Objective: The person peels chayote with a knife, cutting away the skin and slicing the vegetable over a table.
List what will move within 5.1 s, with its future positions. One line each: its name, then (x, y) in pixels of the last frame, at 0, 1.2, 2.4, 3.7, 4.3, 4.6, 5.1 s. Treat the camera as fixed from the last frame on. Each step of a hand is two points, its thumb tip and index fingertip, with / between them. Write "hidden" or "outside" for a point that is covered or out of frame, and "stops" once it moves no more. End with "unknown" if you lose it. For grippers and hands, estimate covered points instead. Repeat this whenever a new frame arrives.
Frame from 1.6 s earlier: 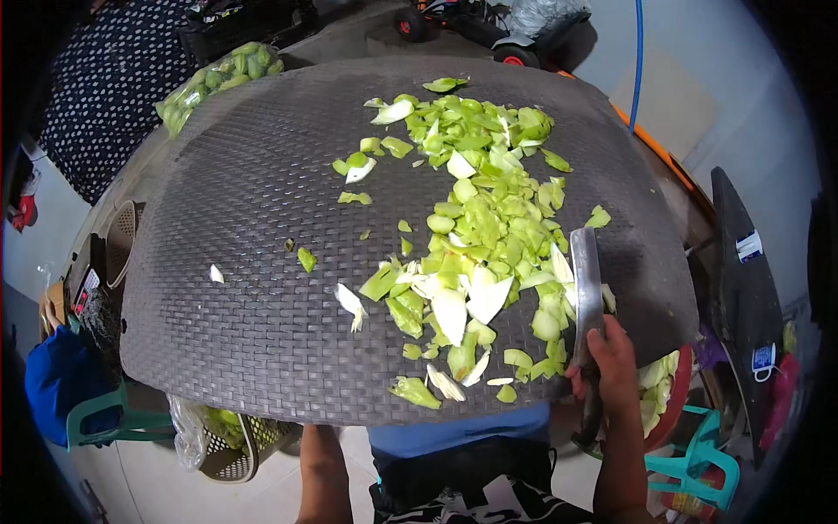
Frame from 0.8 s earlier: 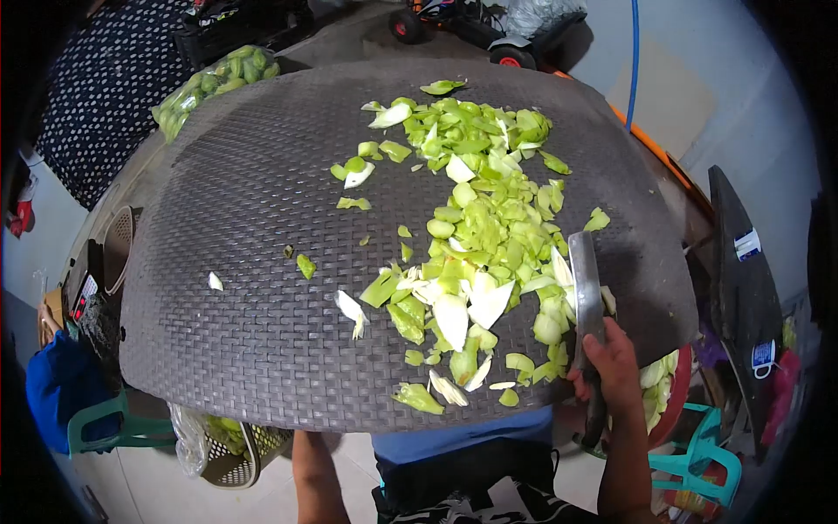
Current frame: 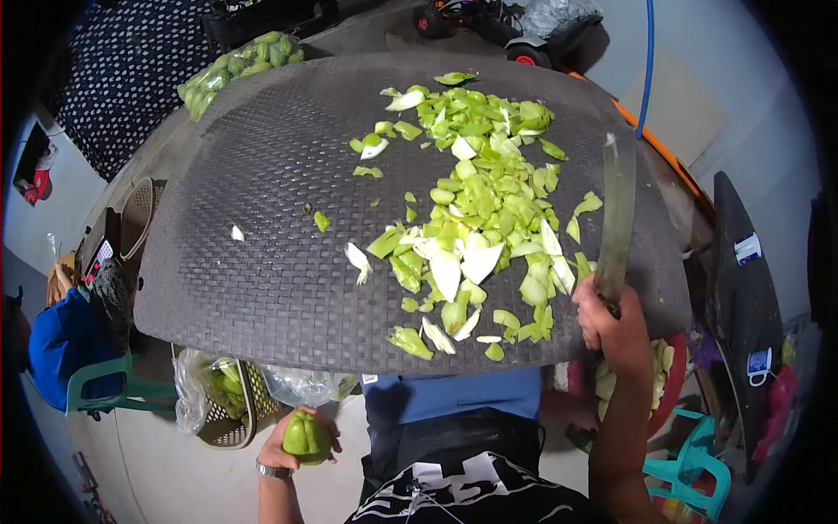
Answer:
large kitchen knife with black handle: (615, 236) (528, 309) (583, 349) (484, 318) (460, 413) (472, 305) (509, 197)
green chayote: (306, 436) (350, 427) (376, 422) (439, 385) (476, 373) (495, 388) (427, 265)
pile of green chayote peels: (479, 210) (483, 208) (527, 192) stops
left hand: (300, 466)/(320, 415) (326, 446)/(373, 403) (355, 441)/(401, 408) (460, 423)/(455, 363) (491, 404)/(477, 357) (504, 401)/(491, 360) (380, 249)/(414, 231)
right hand: (580, 291)/(574, 301) (554, 337)/(586, 319) (596, 366)/(622, 337) (508, 374)/(533, 331) (487, 439)/(508, 345) (514, 340)/(514, 316) (491, 291)/(500, 255)

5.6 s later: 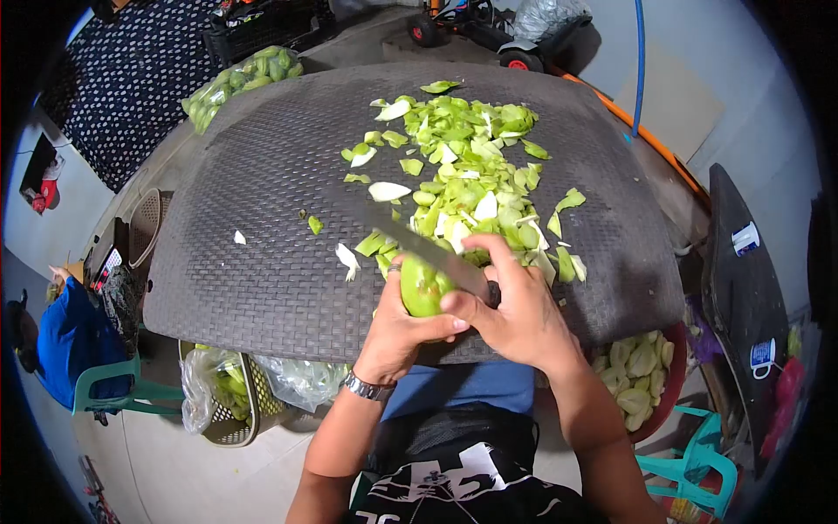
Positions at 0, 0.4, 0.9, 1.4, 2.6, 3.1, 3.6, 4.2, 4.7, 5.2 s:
large kitchen knife with black handle: (443, 259) (424, 336) (422, 325) (421, 290) (436, 333) (424, 316) (422, 288) (464, 203) (422, 326) (415, 308)
green chayote: (424, 286) (431, 283) (436, 287) (442, 299) (425, 290) (442, 294) (439, 316) (422, 281) (426, 283) (446, 289)
left hand: (463, 322)/(437, 264) (449, 302)/(425, 257) (457, 345)/(437, 283) (469, 334)/(447, 277) (416, 287)/(434, 267) (466, 343)/(443, 292) (468, 337)/(442, 286) (437, 297)/(422, 255) (423, 289)/(428, 256) (464, 345)/(439, 280)
right hand: (436, 306)/(468, 244) (445, 362)/(466, 248) (465, 343)/(469, 257) (470, 313)/(479, 261) (466, 361)/(487, 252) (464, 341)/(470, 261) (467, 321)/(467, 275) (497, 227)/(491, 237) (444, 352)/(469, 244) (456, 331)/(474, 262)

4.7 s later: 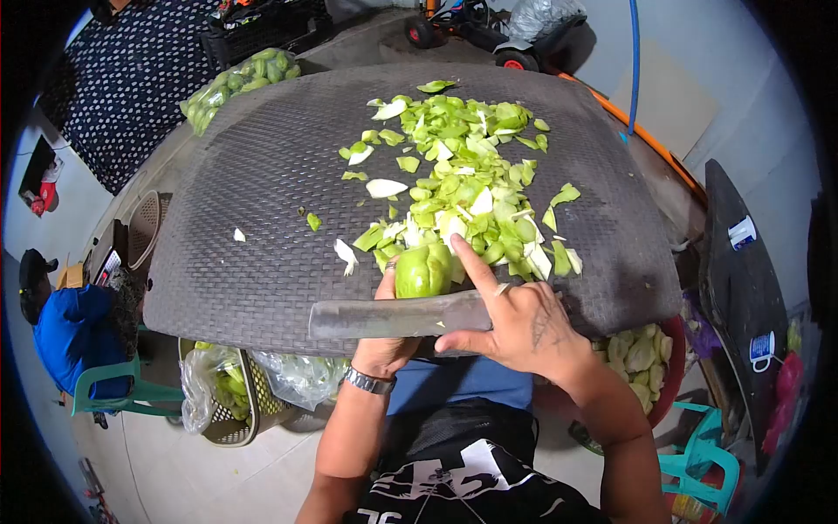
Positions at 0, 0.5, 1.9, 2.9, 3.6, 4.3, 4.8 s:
large kitchen knife with black handle: (419, 316) (412, 300) (430, 133) (409, 194) (466, 121) (408, 195) (410, 193)
green chayote: (423, 275) (443, 281) (421, 148) (418, 171) (424, 192) (416, 177) (428, 175)
left hand: (420, 281)/(425, 249) (462, 336)/(435, 272) (385, 127)/(422, 129) (395, 147)/(425, 152) (406, 155)/(439, 163) (395, 147)/(429, 162) (414, 157)/(438, 163)
right hand: (441, 342)/(465, 234) (453, 322)/(470, 254) (433, 184)/(454, 186) (424, 222)/(445, 131) (486, 148)/(496, 177) (419, 223)/(456, 165) (429, 219)/(463, 148)

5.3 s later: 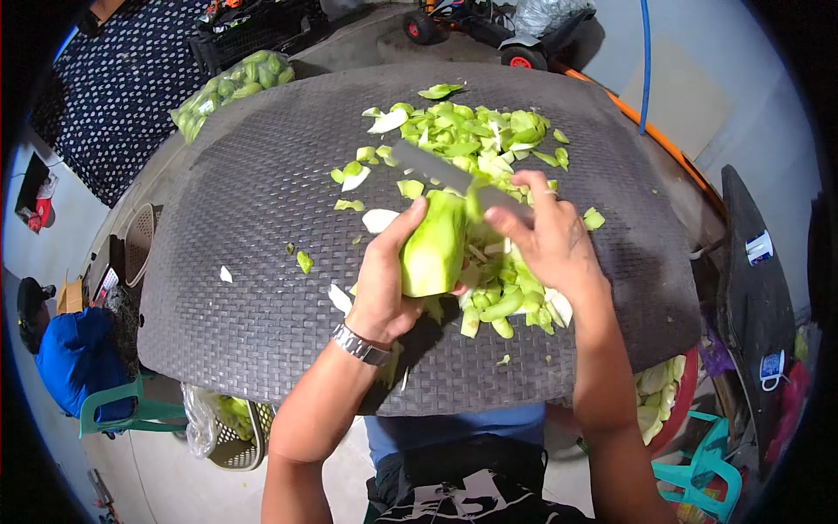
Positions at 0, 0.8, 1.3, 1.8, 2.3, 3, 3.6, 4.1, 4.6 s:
large kitchen knife with black handle: (456, 178) (527, 177) (466, 174) (403, 284) (409, 278) (417, 247) (504, 182) (400, 272) (408, 274)
green chayote: (433, 245) (415, 235) (417, 234) (414, 229) (422, 229) (427, 218) (414, 233) (412, 223) (417, 222)
left hand: (411, 198)/(454, 210) (397, 193)/(428, 202) (390, 193)/(429, 199) (386, 195)/(430, 201) (401, 197)/(446, 200) (396, 201)/(437, 191) (389, 193)/(431, 197) stops
right hand: (485, 215)/(516, 190) (569, 156)/(532, 238) (501, 207)/(492, 239) (413, 318)/(465, 246) (419, 304)/(474, 250) (442, 274)/(493, 235) (530, 193)/(546, 261) (420, 304)/(469, 250) (426, 303)/(470, 248)

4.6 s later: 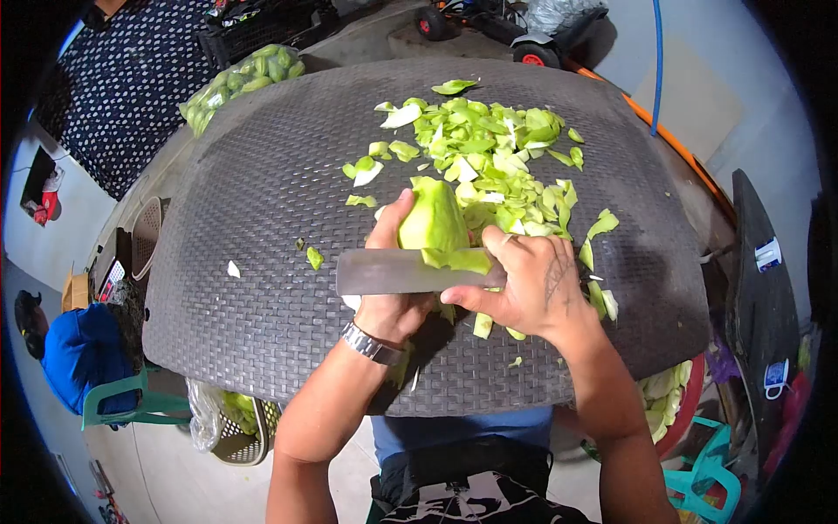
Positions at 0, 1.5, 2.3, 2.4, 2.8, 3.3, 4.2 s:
large kitchen knife with black handle: (422, 274) (539, 145) (416, 276) (424, 266) (423, 260) (417, 258) (491, 228)
green chayote: (432, 220) (421, 230) (431, 221) (432, 220) (438, 221) (447, 221) (449, 256)
left hand: (400, 195)/(447, 199) (393, 188)/(430, 193) (401, 196)/(441, 197) (399, 197)/(439, 196) (411, 196)/(446, 198) (419, 191)/(458, 197) (415, 206)/(451, 204)
right hand: (441, 304)/(486, 248) (558, 183)/(545, 244) (440, 304)/(496, 249) (448, 293)/(510, 250) (456, 286)/(516, 249) (456, 287)/(511, 251) (502, 253)/(548, 235)

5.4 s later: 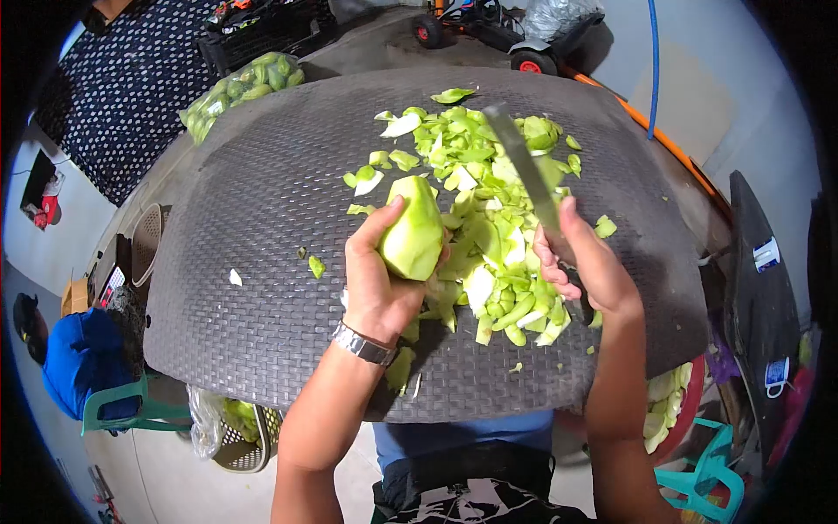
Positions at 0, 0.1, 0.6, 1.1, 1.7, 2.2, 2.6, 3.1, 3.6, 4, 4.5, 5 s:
large kitchen knife with black handle: (530, 177) (543, 161) (518, 211) (512, 214) (518, 206) (517, 208) (524, 200) (438, 273) (435, 283) (450, 259) (451, 253) (445, 271)
green chayote: (412, 231) (415, 233) (472, 277) (475, 282) (479, 291) (481, 293) (483, 300) (445, 227) (449, 233) (463, 236) (461, 282) (465, 236)
left hand: (392, 197)/(415, 194) (398, 199)/(421, 197) (473, 250)/(488, 213) (483, 265)/(489, 203) (496, 290)/(489, 208) (500, 300)/(483, 201) (499, 303)/(512, 252) (412, 207)/(454, 208) (421, 210)/(437, 203) (428, 219)/(445, 216) (433, 218)/(462, 222) (439, 218)/(467, 222)
right hand: (567, 190)/(550, 258) (554, 194)/(553, 241) (534, 237)/(564, 212) (528, 238)/(559, 211) (535, 234)/(566, 210) (532, 237)/(562, 209) (540, 231)/(572, 209) (449, 313)/(481, 201) (446, 321)/(477, 192) (468, 299)/(505, 180) (470, 299)/(496, 183) (462, 313)/(490, 200)

